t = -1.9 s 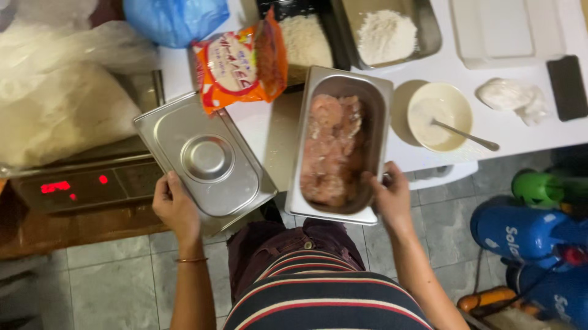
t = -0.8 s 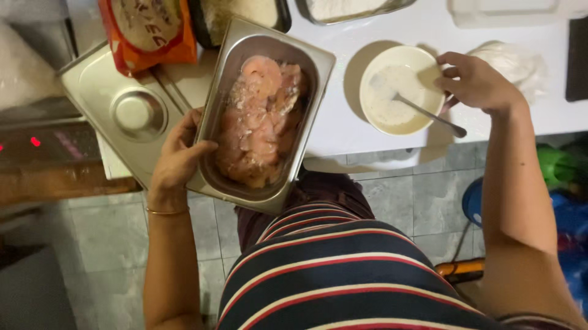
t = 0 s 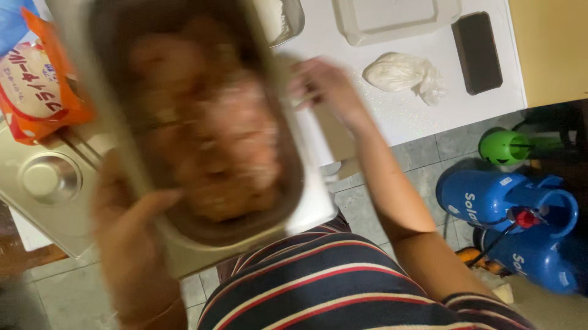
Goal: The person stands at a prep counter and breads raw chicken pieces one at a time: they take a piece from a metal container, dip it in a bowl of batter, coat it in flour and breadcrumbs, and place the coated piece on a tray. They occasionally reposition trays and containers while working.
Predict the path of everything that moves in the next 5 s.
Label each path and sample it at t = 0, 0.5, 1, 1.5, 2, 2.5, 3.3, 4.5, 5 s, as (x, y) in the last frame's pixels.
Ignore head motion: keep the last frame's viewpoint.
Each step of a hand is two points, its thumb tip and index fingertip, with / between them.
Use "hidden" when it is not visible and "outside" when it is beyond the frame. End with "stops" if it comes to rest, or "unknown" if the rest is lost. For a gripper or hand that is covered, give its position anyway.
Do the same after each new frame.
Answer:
steel container of raw chicken: (202, 124) (349, 114) (354, 86) (321, 100) stops
cream bowl of batter: (232, 134) (201, 141) (201, 141) (218, 136) (220, 142) (226, 145) (214, 140) stops
metal fork: (279, 141) (279, 141) (279, 141) (226, 145) (192, 118) (204, 109) (194, 111) (212, 106) (168, 126)
raw chicken strip: hidden hidden hidden hidden hidden hidden (321, 120) (320, 96) (218, 131)
left hand: (169, 195)/(143, 140) (335, 149)/(319, 142) (283, 149)/(279, 121) (175, 134)/(165, 109) (203, 124)/(178, 103) (205, 113)/(203, 107) (102, 174)/(86, 169) (219, 94)/(206, 82) (174, 120)/(165, 110)
right hand: (310, 67)/(298, 68) (373, 84)/(371, 72) (380, 53)/(372, 40) (283, 161)/(260, 151) (203, 83)/(198, 76) (333, 143)/(339, 120) (327, 124)/(314, 110) (324, 109)/(317, 74) (238, 131)/(233, 123)

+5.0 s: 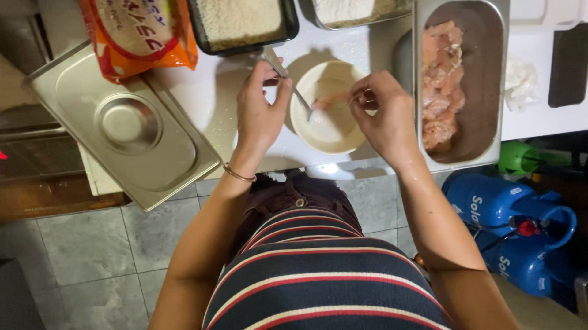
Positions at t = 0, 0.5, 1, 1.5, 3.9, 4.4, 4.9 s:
metal fork: (289, 84) (279, 94) stops
steel tray of flour: (358, 12) (358, 12) (358, 12) (358, 12) (358, 12) outside outside
raw chicken strip: (333, 99) (329, 103) (323, 110) (331, 110) (329, 110) (327, 111) (333, 110)
left hand: (289, 79)/(281, 67) (248, 103)/(233, 82) (221, 89)/(205, 70) (193, 44)/(179, 29) unknown
right hand: (353, 103)/(354, 93) (361, 106)/(355, 95) (313, 106)/(321, 102) (340, 105)/(340, 94) (324, 130)/(324, 123) (340, 129)/(336, 120) (347, 119)/(343, 109)

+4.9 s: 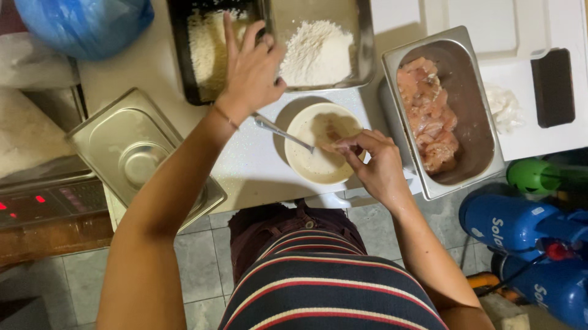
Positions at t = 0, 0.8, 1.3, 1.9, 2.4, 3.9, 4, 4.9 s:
steel tray of flour: (320, 44) (289, 73) stops
black tray of breadcrumbs: (216, 50) (207, 81) (214, 51) stops
raw chicken strip: (333, 147) (329, 148) (326, 151) (326, 152) (324, 43) (325, 53) (332, 62) (325, 9)
left hand: (284, 80)/(281, 49) (294, 102)/(286, 80) (97, 172)/(90, 170) (119, 185)/(111, 185) (109, 203)/(100, 202) (108, 196)/(105, 197) (107, 195)/(105, 196) (113, 194)/(109, 195)
right hand: (345, 153)/(341, 145) (345, 151)/(341, 145) (339, 157)/(333, 151) (330, 147)/(334, 139) (333, 31)/(330, 26) (338, 44)/(334, 43) (337, 56)/(338, 50) (321, 11)/(327, 6)

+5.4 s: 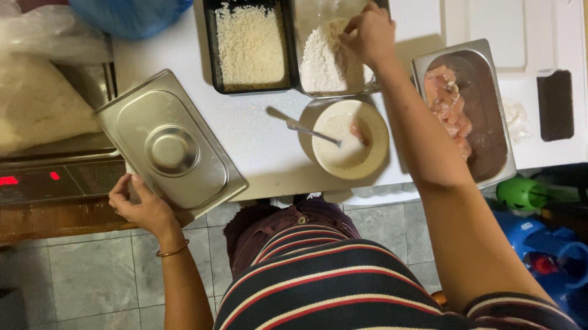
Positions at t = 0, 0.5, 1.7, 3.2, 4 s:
raw chicken strip: (342, 50) (352, 31) (352, 77) (335, 159) (357, 159)
left hand: (135, 177)/(129, 177) (134, 178)/(129, 178) (138, 178)/(130, 178) (293, 127)/(298, 113) (286, 127)/(281, 95)
right hand: (344, 38)/(348, 34) (352, 40)/(360, 34) (356, 75)/(359, 70) (353, 163)/(356, 158) (374, 161)/(380, 158)

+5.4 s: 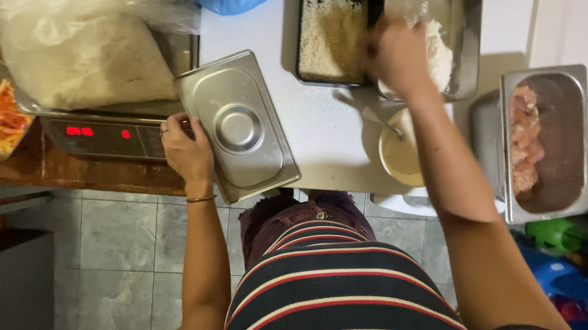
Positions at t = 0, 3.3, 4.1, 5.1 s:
steel lid: (238, 127) (253, 27) (254, 22) (254, 22)
raw chicken strip: (360, 50) (359, 14) (349, 8) (355, 19)
left hand: (196, 120)/(185, 118) (279, 69)/(270, 41) (259, 134)/(247, 121) (259, 129)/(241, 113)
right hand: (367, 55)/(367, 51) (360, 43)/(361, 36) (349, 10)/(359, 1) (357, 35)/(363, 34)

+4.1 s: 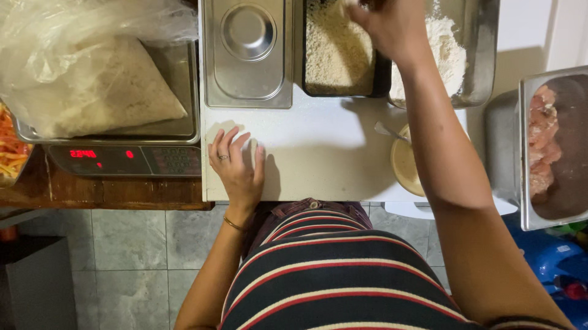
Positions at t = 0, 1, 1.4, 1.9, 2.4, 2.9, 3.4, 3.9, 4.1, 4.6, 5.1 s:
raw chicken strip: (349, 11) (356, 23) (342, 41) (347, 54) (336, 38) (350, 28) outside (339, 27) (341, 30) (339, 53) (352, 45)
left hand: (261, 149)/(247, 137) (260, 143)/(241, 129) stops
right hand: (349, 13)/(359, 3) (358, 40)/(364, 38) (336, 34)/(349, 27) (374, 48)/(375, 37) (330, 27)/(341, 20) (369, 34)/(362, 30) outside (355, 36)/(361, 30) (338, 44)/(349, 32) (336, 45)/(354, 48) (367, 28)/(369, 30)

